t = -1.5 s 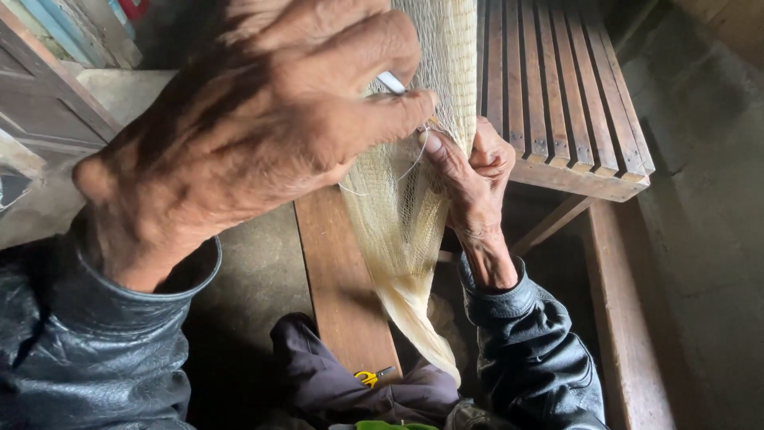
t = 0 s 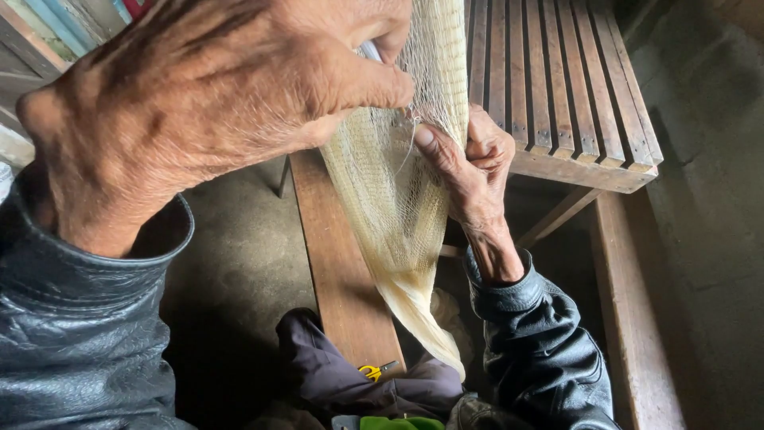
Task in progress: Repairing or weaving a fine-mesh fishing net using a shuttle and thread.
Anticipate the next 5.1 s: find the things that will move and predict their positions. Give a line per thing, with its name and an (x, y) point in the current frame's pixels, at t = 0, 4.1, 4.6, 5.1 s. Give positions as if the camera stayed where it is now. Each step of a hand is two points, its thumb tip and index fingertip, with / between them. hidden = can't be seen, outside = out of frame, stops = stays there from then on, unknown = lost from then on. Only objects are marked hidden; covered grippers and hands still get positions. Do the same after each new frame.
netting shuttle wound with white thread: (370, 51) hidden (387, 92) hidden
left hand: (353, 54)/(357, 99) (331, 95)/(367, 41) (367, 85)/(388, 74) (343, 94)/(366, 23)
right hand: (418, 130)/(430, 142) (400, 121)/(416, 131) (408, 122)/(462, 160) (401, 132)/(438, 147)

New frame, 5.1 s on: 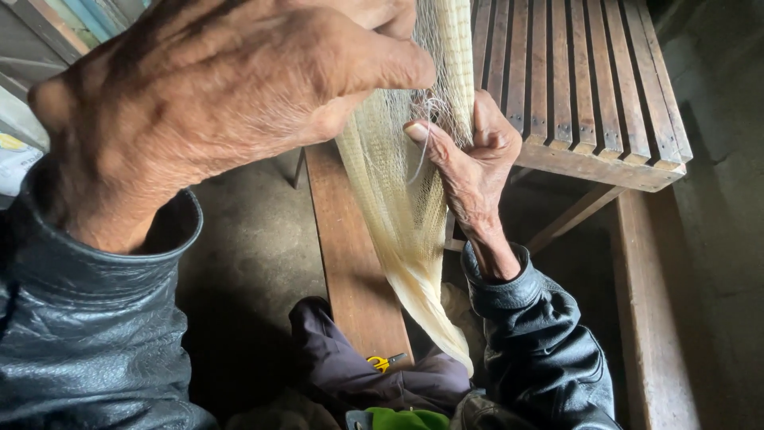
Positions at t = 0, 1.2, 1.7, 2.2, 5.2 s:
cream fine-mesh fishing net: (400, 161) (406, 158) (412, 157) (418, 152) (434, 177)
netting shuttle wound with white thread: hidden hidden (417, 80) (444, 75) (440, 108)
right hand: (412, 125)/(451, 140) (463, 101)/(454, 135) (498, 110)/(495, 68) (512, 102)/(506, 97) (505, 107)/(481, 125)

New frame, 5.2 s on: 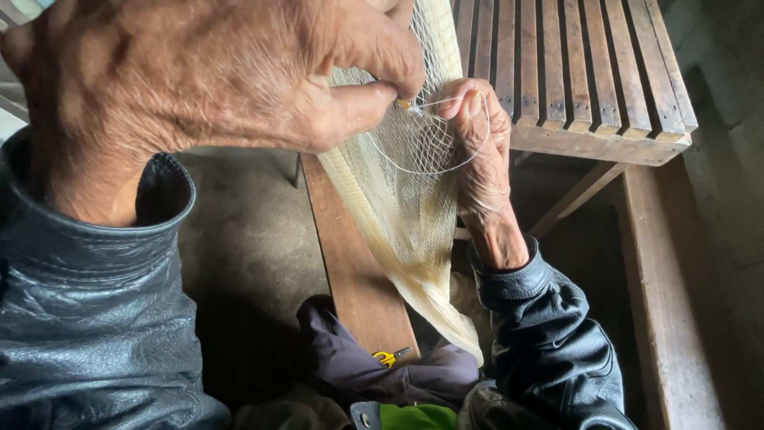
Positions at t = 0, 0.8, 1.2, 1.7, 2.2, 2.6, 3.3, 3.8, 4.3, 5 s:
cream fine-mesh fishing net: (406, 173) (422, 213) (417, 207) (415, 206) (398, 225) (390, 131) (373, 126) (381, 127) (376, 121) (397, 122)
netting shuttle wound with white thread: (400, 102) (355, 47) (323, 8) (285, 41) (410, 45) (445, 181) (392, 212) (321, 231) (315, 234) (318, 249)
left hand: (404, 51)/(321, 57) (448, 101)/(464, 104) (496, 79)/(481, 112) (464, 86)/(463, 91) (491, 129)/(472, 119) (452, 287)/(460, 285) (369, 332)/(354, 349) (267, 152)/(311, 160) (360, 168)/(363, 163) (356, 188)/(359, 188)
right hand: (471, 94)/(450, 115) (482, 107)/(467, 120) (486, 116)/(473, 126) (489, 120)/(475, 131) (473, 104)/(457, 117) (479, 110)/(463, 114) (455, 109)/(444, 107) (444, 128)/(437, 121) (444, 132)/(467, 108) (486, 110)/(504, 89)

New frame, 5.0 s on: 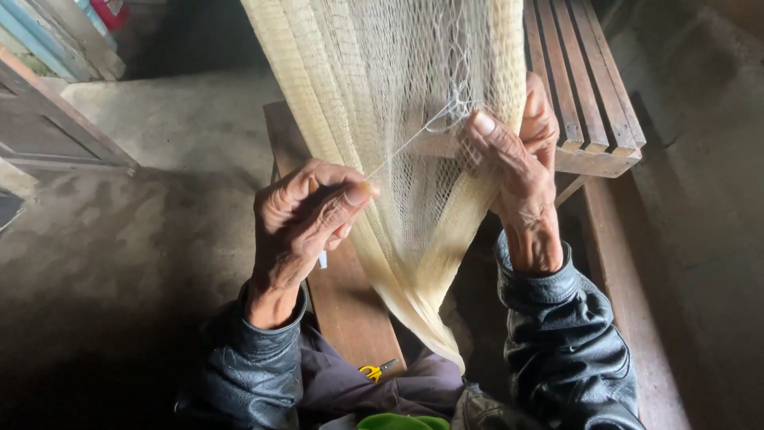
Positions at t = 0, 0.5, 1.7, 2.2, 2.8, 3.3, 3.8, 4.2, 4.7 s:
cream fine-mesh fishing net: (396, 131) (400, 118) (387, 129) (390, 129) (378, 134) (377, 137) (380, 127) (363, 131) (361, 125)
netting shuttle wound with white thread: (322, 253) (319, 263) (278, 278) hidden hidden hidden (336, 243) (303, 251) (300, 261)
left hand: (360, 193)/(362, 194) (351, 203)/(356, 204) (273, 237)/(276, 224) (320, 295)/(327, 284) (398, 267)/(418, 246) (401, 263)/(421, 244) (351, 167)/(335, 163) (296, 191)/(300, 196) (294, 205)/(289, 199)
right hand: (481, 121)/(494, 103) (453, 133)/(470, 97) (411, 151)/(446, 124) (428, 142)/(456, 135) (406, 158)/(436, 133) (402, 154)/(429, 129) (413, 156)/(430, 124) (487, 91)/(473, 96) (470, 93)/(470, 82)

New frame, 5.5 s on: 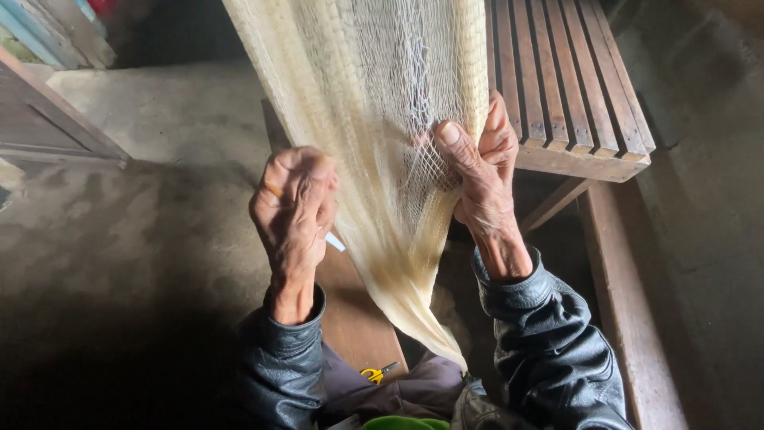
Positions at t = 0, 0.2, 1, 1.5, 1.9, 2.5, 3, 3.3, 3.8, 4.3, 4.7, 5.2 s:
cream fine-mesh fishing net: (382, 131) (378, 134) (384, 139) (384, 142) (380, 145) (382, 146) (380, 143) (382, 145) (375, 148) (371, 152) (375, 153) (389, 147)
netting shuttle wound with white thread: (325, 234) (338, 229) (302, 239) (303, 240) (299, 247) (299, 247) (296, 251) (298, 255) (292, 256) (290, 256) (293, 249) (300, 248)
left hand: (324, 159)/(320, 156) (327, 139)/(328, 121) (302, 178)/(290, 179) (304, 174)/(296, 176) (297, 186)/(289, 186) (301, 177)/(298, 178) (296, 185)/(293, 185) (300, 191)/(297, 190) (290, 193)/(286, 189) (284, 193)/(283, 189) (292, 183)/(292, 179) (295, 178)/(308, 179)
right hand: (438, 129)/(454, 109) (417, 136)/(435, 116) (474, 106)/(483, 90) (469, 117)/(472, 106) (429, 156)/(451, 114) (410, 157)/(442, 111) (411, 156)/(443, 113) (408, 159)/(438, 115) (407, 162)/(436, 119) (407, 165)/(434, 121) (401, 168)/(430, 121) (397, 174)/(426, 125)

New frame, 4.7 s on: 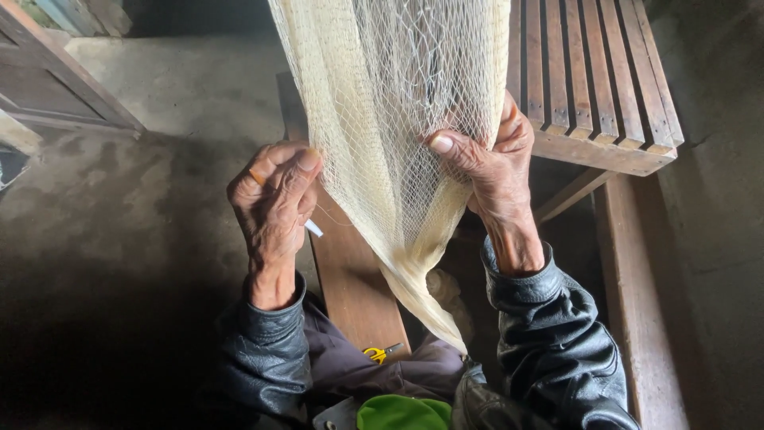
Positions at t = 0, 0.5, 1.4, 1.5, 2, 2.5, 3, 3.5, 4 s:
cream fine-mesh fishing net: (396, 129) (411, 124) (408, 114) (410, 112) (415, 109) (412, 109) (424, 114) (417, 116) (423, 118)
netting shuttle wound with white thread: (308, 223) (315, 222) (331, 225) (332, 229) (235, 249) (245, 236) (357, 122) (312, 138) (307, 140)
left hand: (310, 156)/(310, 152) (314, 151)/(326, 152) (295, 188)/(342, 197) (295, 195)/(337, 202) (188, 231)/(243, 231) (206, 216)/(256, 220) (373, 93)/(390, 90) (366, 97)/(360, 105) (355, 97)/(355, 104)
right hand: (422, 146)/(455, 99) (417, 152)/(451, 103) (416, 144)/(451, 108) (416, 141)/(450, 105) (464, 116)/(475, 101) (446, 125)/(486, 117) (435, 139)/(478, 118) (481, 106)/(486, 104) (509, 91)/(515, 91)

